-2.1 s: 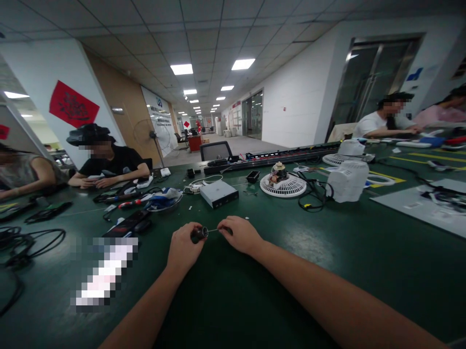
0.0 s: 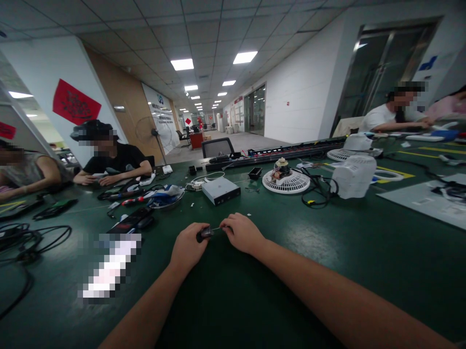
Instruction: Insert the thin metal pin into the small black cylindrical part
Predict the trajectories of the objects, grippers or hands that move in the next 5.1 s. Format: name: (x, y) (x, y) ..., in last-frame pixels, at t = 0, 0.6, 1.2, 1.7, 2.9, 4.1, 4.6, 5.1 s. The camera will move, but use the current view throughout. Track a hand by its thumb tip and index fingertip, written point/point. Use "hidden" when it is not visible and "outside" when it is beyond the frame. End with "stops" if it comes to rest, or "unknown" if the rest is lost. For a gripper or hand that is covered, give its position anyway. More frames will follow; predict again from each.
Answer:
left hand: (206, 236)/(210, 227) (203, 234)/(204, 225) (205, 236)/(206, 227) (215, 242)/(215, 229) (206, 235)/(203, 227) (208, 237)/(210, 227) stops
right hand: (225, 228)/(220, 229) (227, 221)/(226, 223) (219, 237)/(217, 234) (219, 232)/(217, 230) (227, 224)/(224, 221) (227, 229)/(219, 228) (227, 230)/(224, 233) (219, 233)/(223, 231)

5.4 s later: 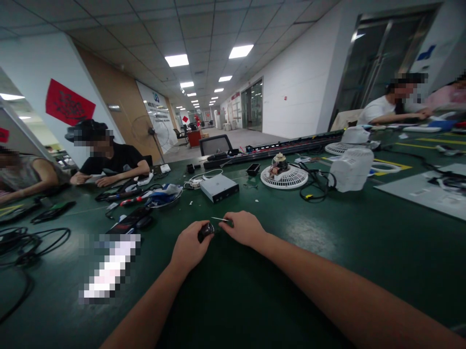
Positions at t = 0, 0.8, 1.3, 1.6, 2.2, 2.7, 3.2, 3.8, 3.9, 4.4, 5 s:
left hand: (211, 234)/(211, 223) (209, 235)/(211, 226) (213, 236)/(214, 225) (213, 236)/(214, 224) (214, 240)/(219, 230) (204, 232)/(203, 222) (205, 234)/(207, 224) (207, 235)/(209, 225) (207, 235)/(208, 224) (211, 237)/(213, 229) (212, 239)/(214, 231)
right hand: (220, 223)/(224, 224) (219, 228)/(219, 226) (218, 222)/(215, 221) (216, 230)/(215, 226) (215, 237)/(218, 228) (222, 222)/(216, 220) (223, 225)/(216, 224) (222, 227)/(217, 227) (223, 226)/(218, 226) (216, 230)/(218, 229) (215, 233)/(219, 230)

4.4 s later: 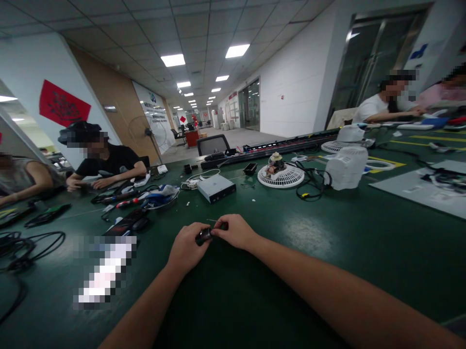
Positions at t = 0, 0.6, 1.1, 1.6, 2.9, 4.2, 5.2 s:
right hand: (213, 231)/(215, 230) (212, 233)/(216, 231) (213, 236)/(216, 231) (212, 237)/(215, 236) (212, 229)/(214, 232) (219, 229)/(222, 230) (218, 226)/(223, 224)

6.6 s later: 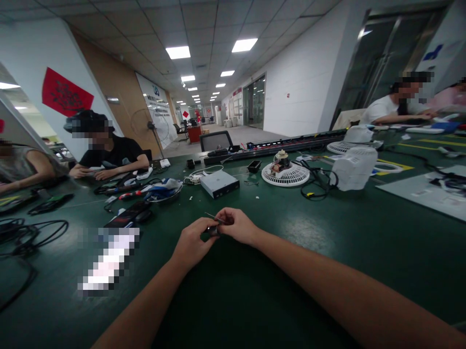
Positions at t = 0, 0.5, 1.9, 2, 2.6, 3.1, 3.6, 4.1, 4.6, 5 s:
small black cylindrical part: (208, 233) (199, 224) (204, 227) (204, 228) (206, 228) (203, 227) (207, 229) (208, 232) (209, 232) (203, 226)
thin metal pin tool with dark handle: (217, 218) (219, 216) (222, 221) (222, 219) (227, 218) (219, 224) (223, 222) stops
left hand: (216, 236)/(219, 225) (206, 227)/(204, 218) (209, 230)/(210, 220) (211, 230)/(211, 220) (211, 231)/(212, 219) (206, 230)/(208, 219) (212, 232)/(215, 220) (214, 236)/(217, 225) (215, 237)/(219, 225) (207, 230)/(207, 219)
right hand: (216, 230)/(215, 222) (228, 216)/(219, 216) (228, 218)/(218, 221) (228, 217)/(219, 220) (226, 214)/(231, 218) (218, 228)/(219, 224) (218, 226)/(215, 222) (218, 229)/(218, 226) (219, 227)/(222, 221) (227, 221)/(225, 221)

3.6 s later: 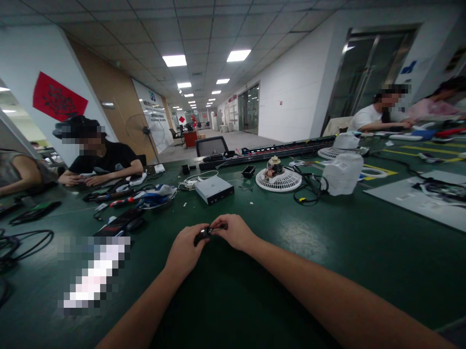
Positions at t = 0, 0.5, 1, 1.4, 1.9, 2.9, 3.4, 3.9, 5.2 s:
right hand: (212, 233)/(210, 228) (212, 236)/(213, 232) (214, 234)/(217, 227) (221, 227)/(220, 227) (221, 230)/(219, 230) (220, 233)/(222, 235) (213, 252)/(221, 241) (217, 233)/(212, 231) (220, 231)/(218, 231)

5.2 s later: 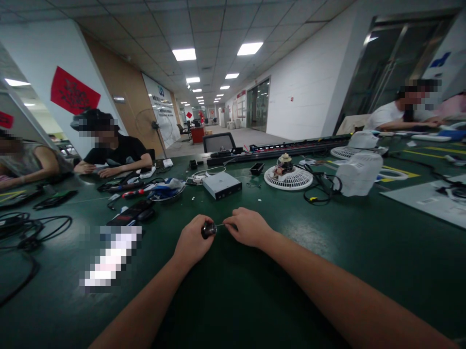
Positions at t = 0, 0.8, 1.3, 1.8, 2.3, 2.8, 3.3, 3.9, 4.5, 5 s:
thin metal pin tool with dark handle: (224, 225) (224, 226) (227, 229) (229, 218) (225, 221) (229, 215) (229, 212) (228, 212) (222, 224) (223, 221)
right hand: (228, 226)/(225, 226) (226, 228)/(222, 229) (227, 230)/(226, 234) (230, 220)/(230, 225) (223, 238)/(220, 231) (224, 225)/(221, 222) (226, 222)/(220, 217) (221, 226)/(218, 221) (218, 233)/(221, 228) (219, 229)/(221, 229)

